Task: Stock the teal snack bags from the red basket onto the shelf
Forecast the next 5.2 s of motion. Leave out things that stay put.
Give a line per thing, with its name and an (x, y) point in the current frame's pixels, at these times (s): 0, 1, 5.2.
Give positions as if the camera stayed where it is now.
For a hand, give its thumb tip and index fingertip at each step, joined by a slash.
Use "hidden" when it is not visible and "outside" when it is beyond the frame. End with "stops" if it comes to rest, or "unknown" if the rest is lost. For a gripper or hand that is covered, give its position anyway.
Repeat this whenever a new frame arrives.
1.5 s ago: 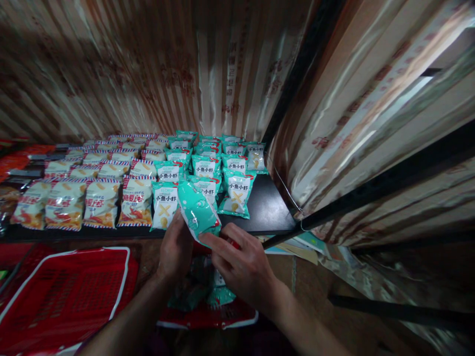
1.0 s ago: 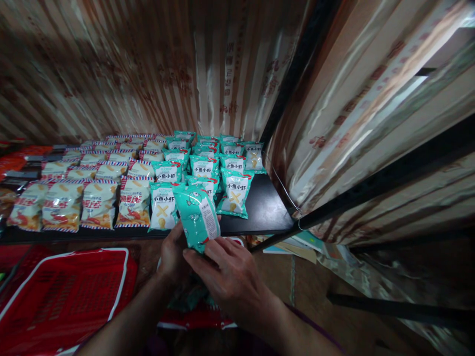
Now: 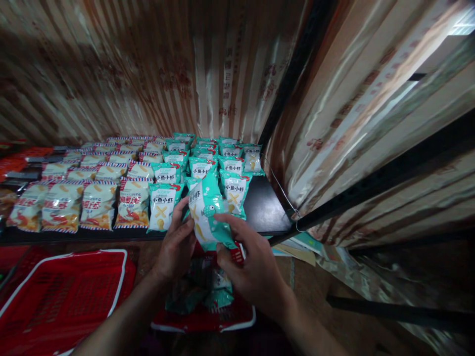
teal snack bag: (207, 212) (275, 197) (258, 168)
left hand: (195, 217)/(190, 197) (269, 219)/(261, 197) (260, 187)/(256, 180)
right hand: (223, 247)/(214, 220) (283, 206)/(287, 184) (258, 144)/(255, 149)

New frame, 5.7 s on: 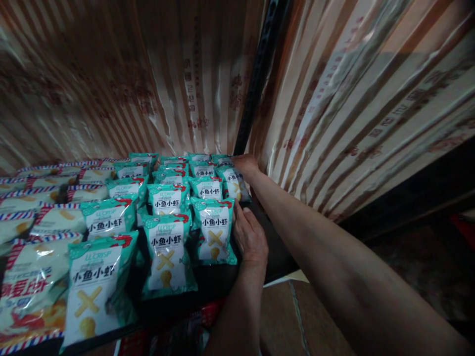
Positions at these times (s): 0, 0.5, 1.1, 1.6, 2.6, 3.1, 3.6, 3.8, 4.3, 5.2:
left hand: (244, 210)/(237, 199) (244, 211)/(237, 200) (250, 214)/(247, 199) (244, 216)/(240, 200) unknown

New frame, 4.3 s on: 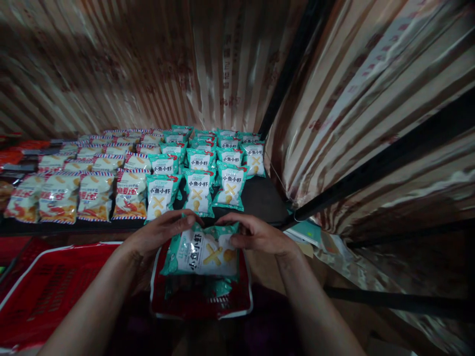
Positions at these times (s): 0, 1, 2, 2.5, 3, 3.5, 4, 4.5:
teal snack bag: (203, 252) (206, 262) (215, 233) (210, 225) (219, 214) (223, 210) (223, 208) (215, 202)
left hand: (197, 218)/(202, 223) (210, 225)/(207, 240) (199, 206)/(200, 219) (193, 201)/(192, 219) (201, 207)/(207, 204) (217, 218)/(212, 199) (221, 219)/(205, 197) (214, 210)/(193, 191)
right hand: (228, 241)/(215, 226) (217, 257)/(210, 244) (226, 227)/(215, 221) (228, 235)/(219, 220) (234, 223)/(219, 218) (237, 218)/(222, 215) (235, 216)/(227, 210) (230, 222)/(228, 218)

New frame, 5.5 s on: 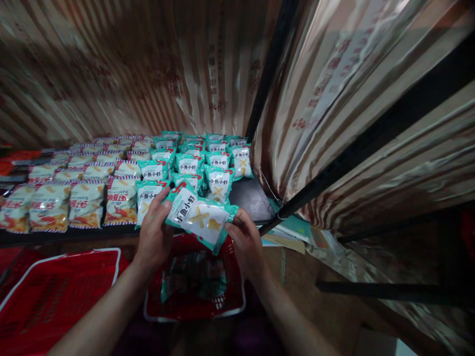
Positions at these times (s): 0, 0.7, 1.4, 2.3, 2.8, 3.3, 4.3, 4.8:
teal snack bag: (200, 218) (198, 226) (197, 231) (197, 228) (184, 218) (181, 213) (187, 218) (186, 217)
left hand: (173, 200)/(172, 190) (178, 205)/(176, 205) (175, 203)/(175, 205) (169, 211)/(177, 202) (178, 208)/(171, 197) (173, 203)/(164, 196) (163, 204)/(171, 205) (169, 221)/(166, 204)
right hand: (225, 223)/(226, 222) (229, 219)/(231, 227) (223, 228)/(227, 228) (197, 268)/(189, 271) (194, 253)/(188, 253) (202, 233)/(201, 243) (208, 236)/(210, 252) (211, 229)/(212, 240)

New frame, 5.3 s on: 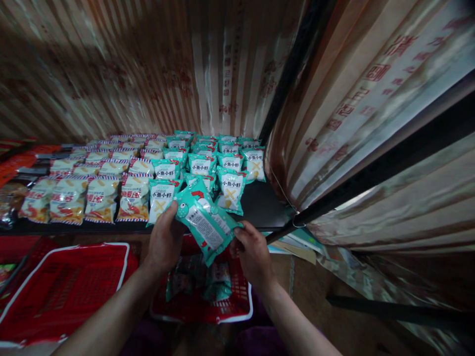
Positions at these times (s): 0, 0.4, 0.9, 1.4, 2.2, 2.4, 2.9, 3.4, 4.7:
teal snack bag: (206, 220) (209, 218) (207, 219) (210, 217) (209, 210) (211, 213) (217, 214) (221, 208) (229, 206)
left hand: (184, 210)/(185, 209) (196, 211)/(199, 208) (194, 211)/(196, 202) (197, 211)/(198, 205) (206, 214)/(203, 199) (200, 217)/(203, 199) (206, 222)/(205, 199) (208, 215)/(204, 205) (220, 205)/(214, 198)
right hand: (233, 229)/(236, 239) (237, 224)/(237, 232) (237, 227)/(237, 241) (225, 235)/(224, 251) (232, 240)/(220, 225) (232, 251)/(228, 223) (214, 256)/(234, 216) (238, 234)/(230, 222) (247, 224)/(243, 219)

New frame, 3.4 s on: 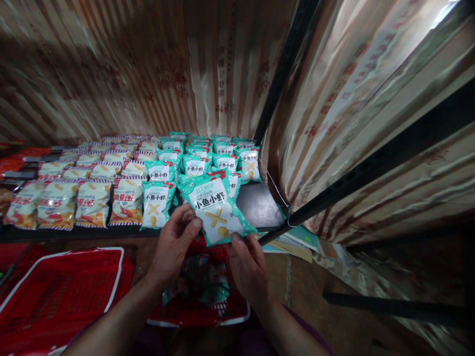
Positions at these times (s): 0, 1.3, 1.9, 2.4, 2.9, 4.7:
teal snack bag: (215, 210) (223, 208) (266, 192) (269, 177) (258, 175) (259, 176)
left hand: (201, 218)/(198, 207) (214, 207)/(208, 199) (266, 219)/(250, 197) (261, 197)/(259, 184) (257, 196)/(250, 184) (280, 198)/(277, 185)
right hand: (233, 236)/(225, 224) (242, 226)/(238, 220) (279, 211)/(274, 208) (276, 196)/(281, 188) (267, 195)/(272, 184) (263, 201)/(268, 186)

